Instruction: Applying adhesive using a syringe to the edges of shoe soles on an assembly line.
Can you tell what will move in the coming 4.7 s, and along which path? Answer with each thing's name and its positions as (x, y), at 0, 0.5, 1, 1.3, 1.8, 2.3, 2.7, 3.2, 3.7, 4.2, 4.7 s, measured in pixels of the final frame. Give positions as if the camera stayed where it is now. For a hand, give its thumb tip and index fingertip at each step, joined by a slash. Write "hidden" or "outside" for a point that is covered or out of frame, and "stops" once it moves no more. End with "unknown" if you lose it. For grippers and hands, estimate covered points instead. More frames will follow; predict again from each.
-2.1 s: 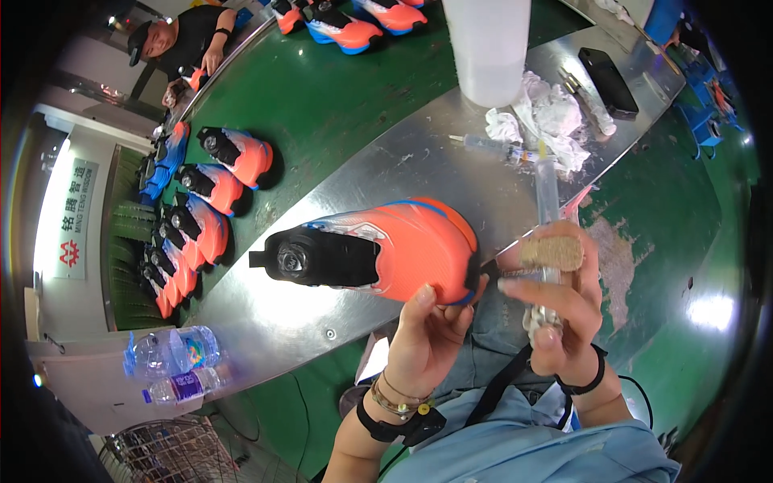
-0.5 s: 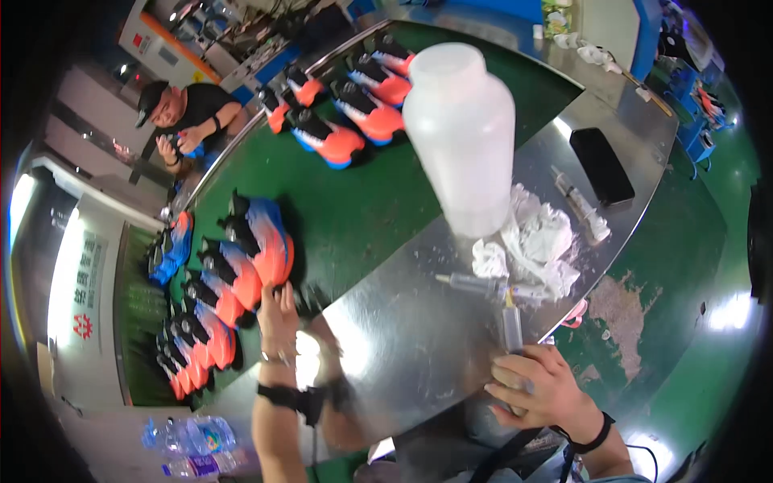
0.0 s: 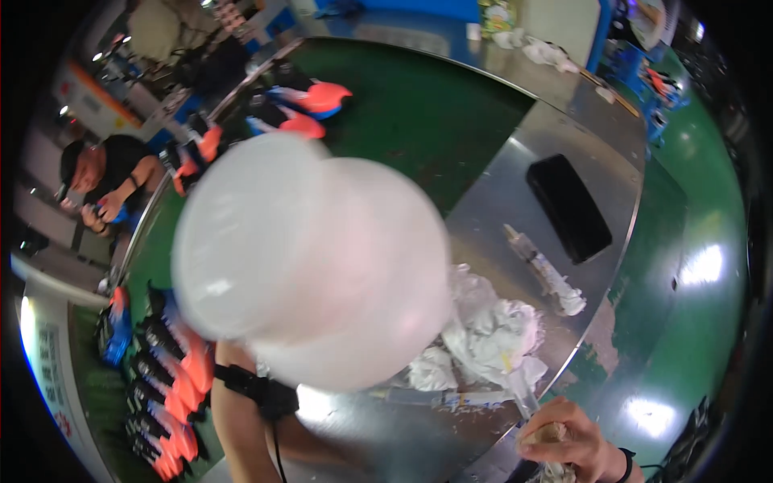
coral and blue sneaker: (226, 266) (231, 314) (234, 403) (249, 479) hidden hidden outside outside (279, 470) (288, 444) outside
clear syringe with yellow needle: (529, 405) (570, 451) (511, 448) (514, 467) hidden outside outside outside outside outside outside
tan rubber cleaning block: (546, 435) hidden hidden hidden hidden hidden outside outside outside outside outside
left hand: (244, 243)/(270, 237) (260, 161)/(280, 136) (169, 364)/(141, 288) outside/(158, 438) outside outside outside outside/(176, 454) (165, 436)/(166, 398) (204, 428)/(214, 421) outside
right hand: outside/(522, 458) outside/(563, 468) (470, 473)/(495, 435) (487, 480)/(490, 461) unknown

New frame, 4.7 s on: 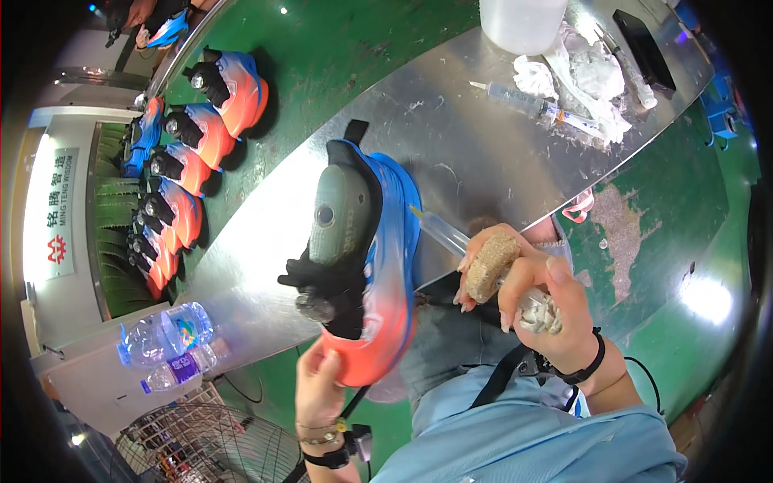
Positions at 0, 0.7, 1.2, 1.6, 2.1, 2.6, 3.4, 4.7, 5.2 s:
coral and blue sneaker: (360, 266) (386, 262) (413, 235) (414, 217) (403, 181) (397, 176) (258, 70) stops
coral and blue sneaker: outside outside outside outside outside outside outside (318, 330) outside
clear syringe with yellow needle: (452, 238) (516, 318) (588, 325) (577, 307) (556, 316) (550, 312) (646, 134) (653, 182) (572, 369)
tan rubber cleaning block: (490, 267) (568, 351) (629, 386) (603, 391) (567, 408) (566, 395) (655, 173) (657, 185) (667, 426)
left hand: (331, 351)/(341, 332) (419, 361)/(439, 312) (487, 292)/(492, 213) (494, 251)/(504, 181) (474, 203)/(509, 193) (464, 190)/(500, 180) (350, 16)/(381, 28) (257, 347)/(256, 330) (408, 399)/(319, 216)
right hand: (554, 260)/(499, 325) (639, 339)/(573, 406) (681, 411)/(601, 444) (616, 449)/(569, 443) (567, 459)/(536, 448) (562, 451)/(535, 437) (671, 210)/(632, 224) (688, 224)/(646, 243) unknown

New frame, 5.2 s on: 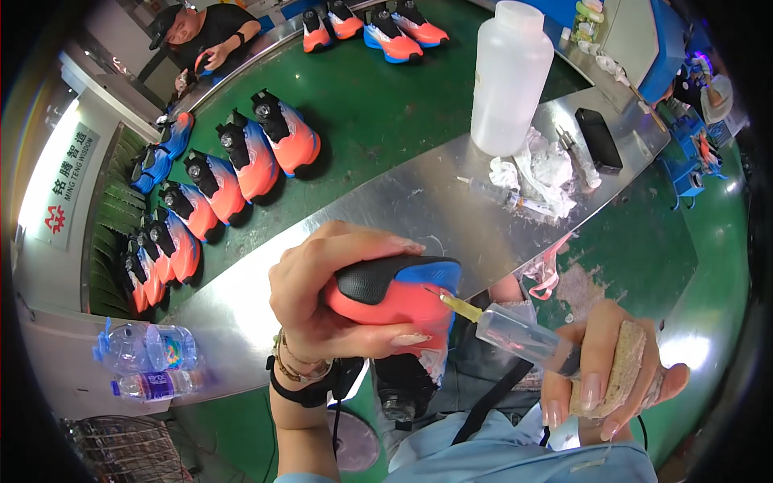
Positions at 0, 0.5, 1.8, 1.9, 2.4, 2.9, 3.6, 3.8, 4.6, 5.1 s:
coral and blue sneaker: (396, 316) (398, 255) (359, 267) (358, 265) (352, 298) (386, 311) (412, 285) (419, 277) (445, 234) (447, 202)
clear syringe with yellow needle: (528, 341) (512, 319) (470, 300) (472, 288) (447, 281) (449, 302) (520, 323) (527, 320) (539, 284) (520, 281)
tan rubber cleaning block: (616, 368) (596, 352) (499, 321) (499, 311) (472, 302) (477, 321) (561, 345) (569, 350) (562, 324) (537, 332)
left hand: (425, 352)/(383, 237) (425, 313)/(383, 213) (267, 192)/(279, 188) (270, 199)/(284, 203) (267, 336)/(284, 330) (380, 397)/(378, 375) (451, 357)/(458, 313) (464, 329)/(469, 277) (469, 257)/(476, 233) (459, 228)/(471, 223)
right hand: (693, 357)/(611, 434) (671, 342)/(588, 409) (537, 322)/(511, 362) (532, 314)/(506, 354) (501, 307)/(482, 342) (515, 312)/(489, 360) (606, 334)/(560, 392) (626, 341)/(574, 398) (599, 346)/(551, 377) (555, 372)/(528, 375)

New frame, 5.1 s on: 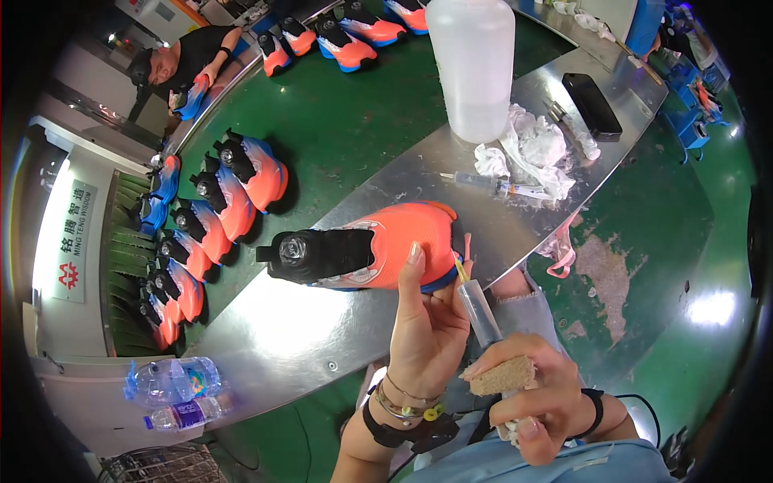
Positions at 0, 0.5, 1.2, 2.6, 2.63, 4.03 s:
coral and blue sneaker: (368, 250) (367, 251) (355, 226) (279, 137) stops
coral and blue sneaker: (345, 46) (345, 46) (345, 46) (332, 107) (333, 120) (356, 326)
clear syringe with yellow needle: (482, 316) (502, 310) (559, 209) (573, 185) (577, 190) (478, 329)
tan rubber cleaning block: (504, 376) (520, 370) (573, 250) (583, 214) (585, 220) (591, 350)
left hand: (415, 255)/(434, 242) (414, 263)/(436, 256) (341, 289)/(368, 290) (350, 29)/(357, 30) (357, 21)/(363, 21) (373, 339)/(315, 256)
right hand: (519, 424)/(492, 421) (534, 420)/(505, 416) (602, 287)/(558, 302) (598, 243)/(579, 253) (600, 245)/(578, 257) (670, 339)/(592, 418)

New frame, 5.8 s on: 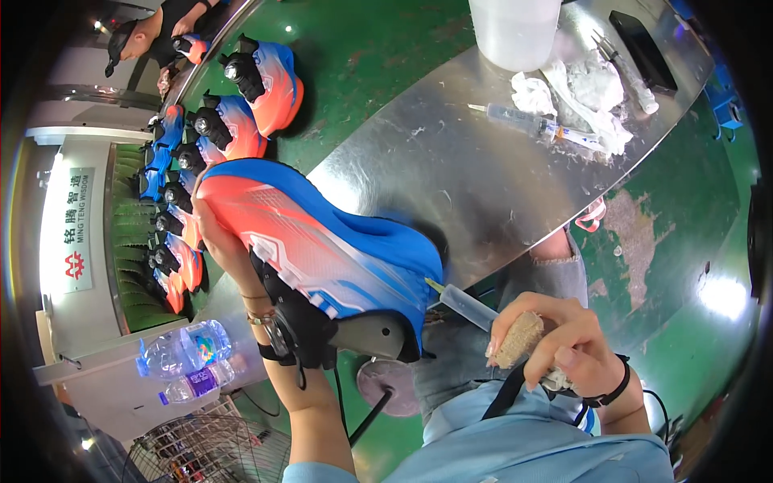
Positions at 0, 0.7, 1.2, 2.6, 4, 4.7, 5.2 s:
coral and blue sneaker: (320, 254) (368, 285) (396, 295) (423, 217) (300, 70) (305, 73) (305, 73)
clear syringe with yellow needle: (473, 310) (448, 262) (477, 317) (571, 308) (695, 163) (698, 104) (579, 103)
tan rubber cleaning block: (518, 339) (484, 296) (517, 347) (595, 401) hidden hidden hidden
left hand: (201, 202)/(213, 177) (311, 356)/(329, 349) (410, 392)/(423, 347) (487, 241)/(505, 193) (291, 125)/(299, 119) (318, 299)/(313, 290) (305, 299)/(303, 292)
right hand: (560, 349)/(537, 381) (517, 314)/(502, 349) (562, 350)/(533, 400) (606, 446)/(560, 437) (661, 205)/(667, 173) (665, 96)/(678, 89) (537, 168)/(555, 133)

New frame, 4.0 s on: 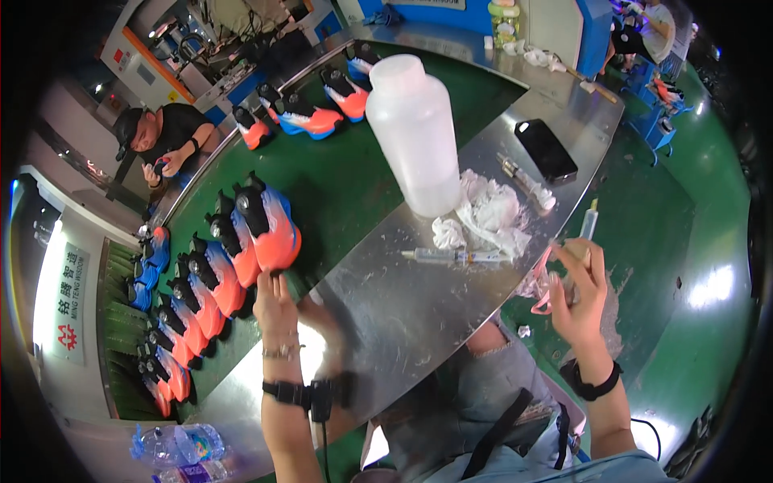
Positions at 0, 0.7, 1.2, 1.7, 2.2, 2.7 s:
clear syringe with yellow needle: (587, 232) (595, 167) (472, 233) (447, 243) (459, 241) (463, 250)
left hand: (265, 273)/(270, 267) (298, 413)/(293, 406) (287, 414)/(285, 408) (287, 406)/(286, 406) (296, 413)/(287, 408) (304, 398)/(295, 400)
right hand: (562, 281)/(560, 254) (563, 178)/(574, 164) (446, 293)/(451, 266) (434, 303)/(439, 285) (443, 298)/(443, 286) (452, 290)/(448, 280)

